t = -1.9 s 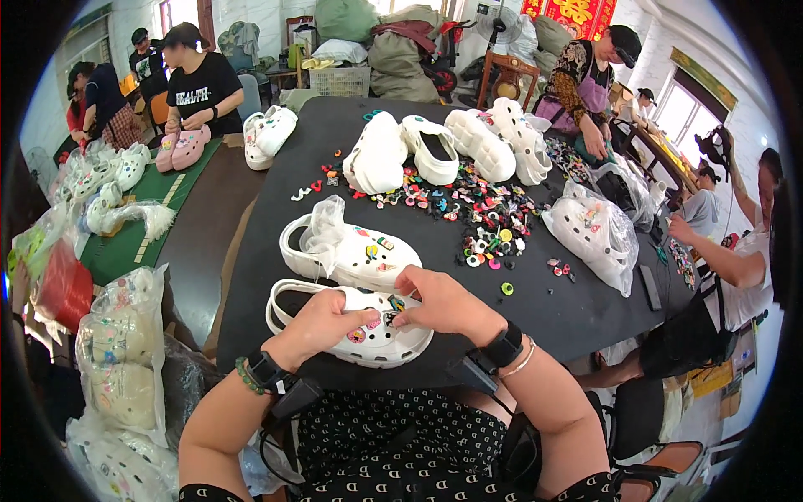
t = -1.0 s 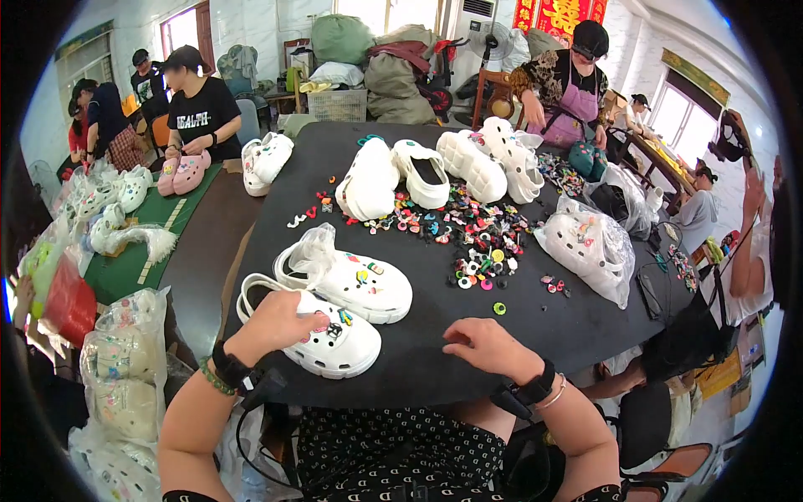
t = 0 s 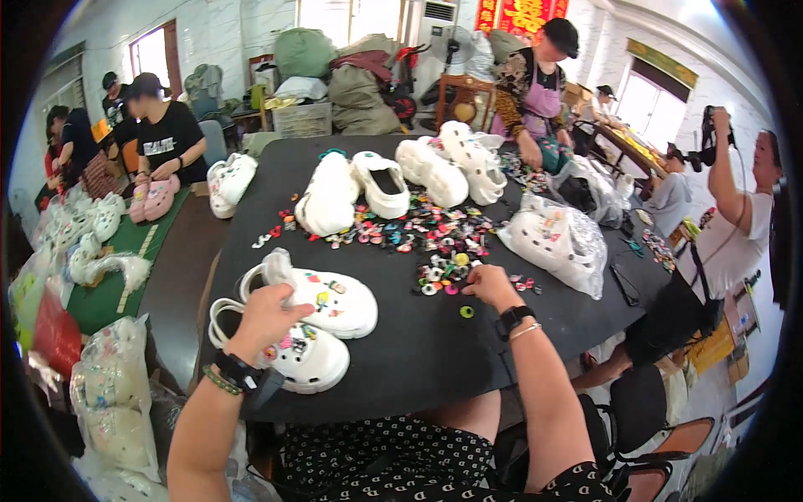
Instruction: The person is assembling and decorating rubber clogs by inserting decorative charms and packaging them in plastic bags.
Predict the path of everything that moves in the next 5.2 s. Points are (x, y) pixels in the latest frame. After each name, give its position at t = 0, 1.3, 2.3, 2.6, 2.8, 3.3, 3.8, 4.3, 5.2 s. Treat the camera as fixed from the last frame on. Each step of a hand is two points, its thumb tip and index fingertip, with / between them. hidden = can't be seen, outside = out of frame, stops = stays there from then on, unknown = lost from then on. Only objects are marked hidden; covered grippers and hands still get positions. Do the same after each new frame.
left hand: (310, 312)/(290, 304) (328, 316)/(306, 315) (324, 316)/(301, 315) (321, 318)/(299, 318) (320, 319)/(297, 320) (319, 323)/(295, 322) (328, 310)/(292, 324) (319, 311)/(300, 317) (259, 321)/(287, 279)
right hand: (463, 292)/(471, 283) (358, 315)/(361, 302) (350, 307)/(353, 303) (353, 302)/(354, 298) (350, 309)/(353, 299) (345, 314)/(347, 272) (345, 315)/(353, 269) (342, 317)/(347, 266) (418, 337)/(416, 323)

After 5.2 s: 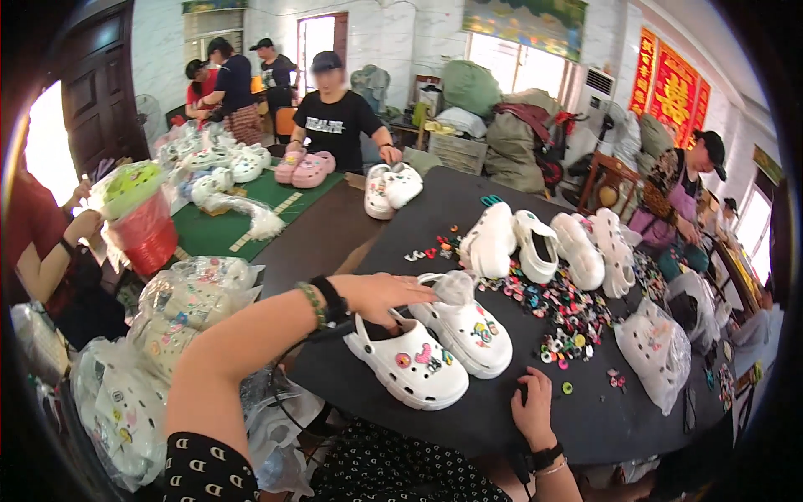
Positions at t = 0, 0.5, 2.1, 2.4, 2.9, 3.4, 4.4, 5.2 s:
white clog with pink heart charm: (408, 360) (411, 357) (328, 250) (328, 250) (328, 250) (328, 250) hidden hidden
white clog stuffed with plastic: (464, 329) (468, 329) (282, 253) (282, 253) (282, 253) (282, 253) hidden hidden
pair of white clogs: (511, 243) (511, 243) (511, 243) (511, 243) (516, 245) (506, 250) (374, 198) hidden
left hand: (393, 325)/(437, 301) (404, 323)/(422, 315) (486, 233)/(459, 226) (521, 218)/(508, 197) (524, 240)/(519, 223) (499, 235)/(501, 219) (394, 195)/(398, 180) (392, 180)/(396, 162)
right hand: (516, 395)/(522, 382) (518, 395)/(522, 382) (508, 397)/(514, 384) (503, 399)/(511, 383) (500, 399)/(510, 381) (497, 396)/(510, 377) (507, 397)/(514, 382) (497, 394)/(508, 378)

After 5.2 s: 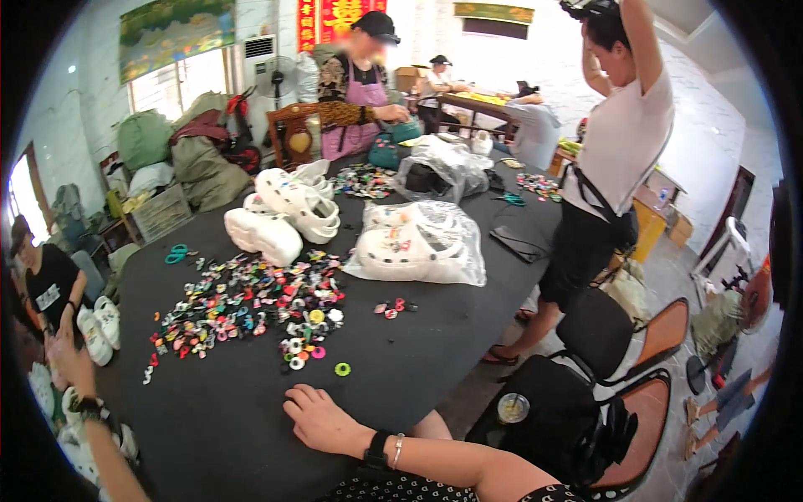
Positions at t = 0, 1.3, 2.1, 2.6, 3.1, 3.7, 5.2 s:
white clog with colorful charms: (263, 236) (256, 243) (153, 401) (161, 401) (82, 404) hidden (95, 432)
white clog with colorful charms: (299, 205) (218, 152) (80, 348) (119, 374) (80, 346) hidden hidden
left hand: (82, 335)/(73, 315) (215, 169)/(205, 164) (89, 369)/(83, 361) (140, 394)/(122, 377) (126, 371)/(119, 360) (243, 288)/(238, 273) (157, 456)/(134, 432)
right hand: (298, 427)/(289, 408) (297, 429)/(287, 409) (309, 414)/(299, 404) (313, 411)/(303, 400) (295, 421)/(285, 409) (292, 420)/(283, 403) (307, 412)/(298, 402)

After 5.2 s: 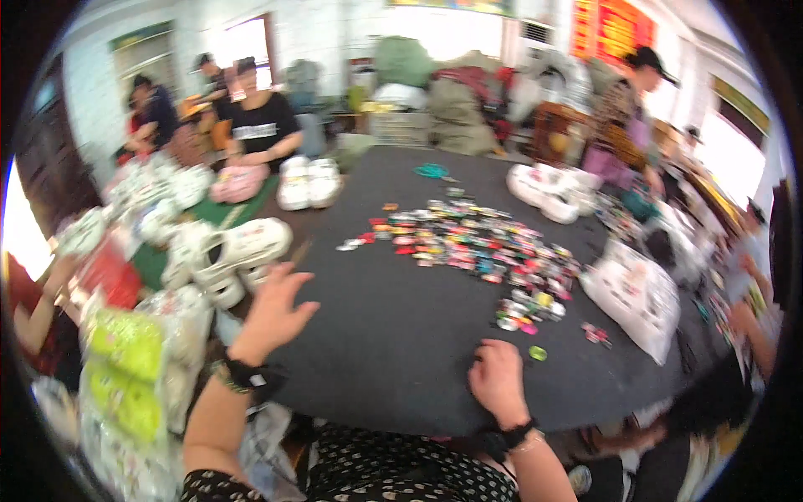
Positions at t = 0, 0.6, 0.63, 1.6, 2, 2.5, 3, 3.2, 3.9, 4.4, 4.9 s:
pair of lime green clogs: (124, 370) (124, 370) (124, 370) (310, 364) (408, 344) (405, 339) (411, 327) (415, 333) (413, 334) (438, 320) (439, 321)
clear plastic bag: (124, 368) (124, 368) (124, 368) (307, 363) (407, 344) (400, 341) (401, 333) (404, 340) (402, 340) (427, 331) (430, 334)
left hand: (312, 309)/(306, 277) (169, 330)/(140, 306) (156, 328)/(123, 307) unknown
right hand: (480, 366)/(482, 353) (481, 368)/(486, 350) (481, 368)/(486, 350) (465, 367)/(473, 351) (462, 369)/(471, 351) (490, 373)/(497, 353) (499, 362)/(498, 333) (502, 333)/(500, 315) (421, 418)/(399, 397) (507, 381)/(492, 367) (356, 412)/(352, 396)

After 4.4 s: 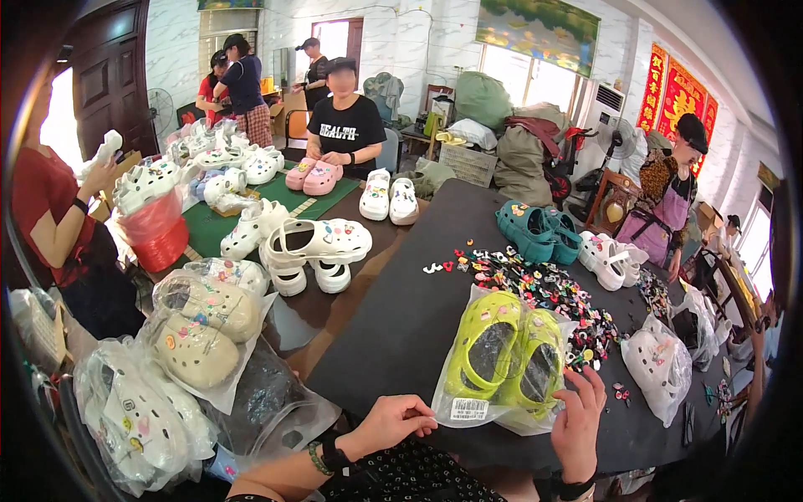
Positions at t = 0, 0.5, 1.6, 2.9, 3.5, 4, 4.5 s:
pair of lime green clogs: (508, 354) (508, 355) (508, 355) (508, 355) (508, 355) (489, 373) (508, 388)
clear plastic bag: (504, 361) (504, 364) (500, 364) (510, 374) (523, 368) (485, 394) (489, 392)
left hand: (428, 419)/(429, 417) (412, 417)/(414, 412) (391, 392)/(391, 393) (434, 431)/(446, 428) (481, 434)/(489, 397) (475, 383)/(481, 367) (468, 406)/(476, 387)
right hand: (561, 414)/(555, 400) (422, 425)/(425, 408) (567, 436)/(573, 428) (481, 437)/(487, 417) (481, 407)/(489, 396) (515, 400)/(523, 389) (581, 380)/(577, 389)

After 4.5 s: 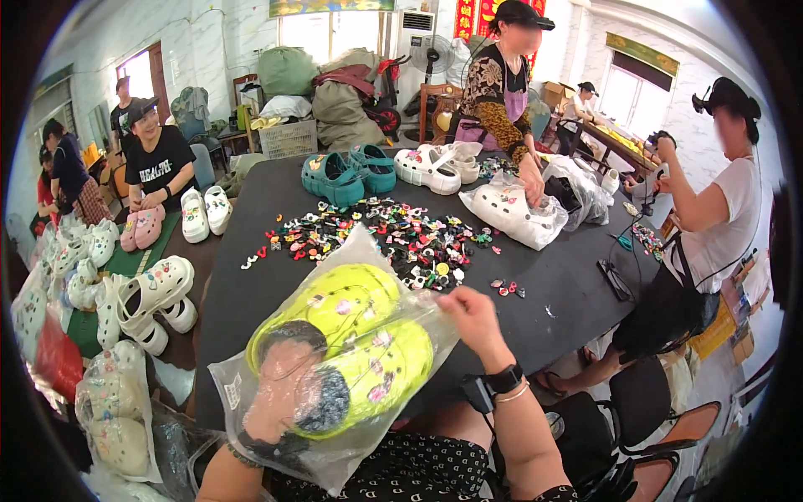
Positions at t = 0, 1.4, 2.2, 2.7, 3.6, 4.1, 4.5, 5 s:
pair of lime green clogs: (341, 349) (316, 349) (312, 345) (299, 339) stops
clear plastic bag: (339, 358) (409, 336) (561, 172) (452, 212) (306, 414) (329, 418) (333, 371) (282, 351)
left hand: (322, 381)/(315, 360) (265, 380)/(272, 364) (271, 355)/(266, 328) (205, 377)/(207, 380) (304, 417)/(308, 383) (297, 420)/(296, 414) (307, 396)/(296, 348) (259, 353)/(262, 326)
right hand: (434, 302)/(439, 310) (477, 333)/(477, 320) (572, 303)/(600, 285) (453, 312)/(465, 267) (324, 433)/(298, 415) (377, 427)/(346, 394) (344, 358)/(341, 326) (307, 375)/(300, 360)

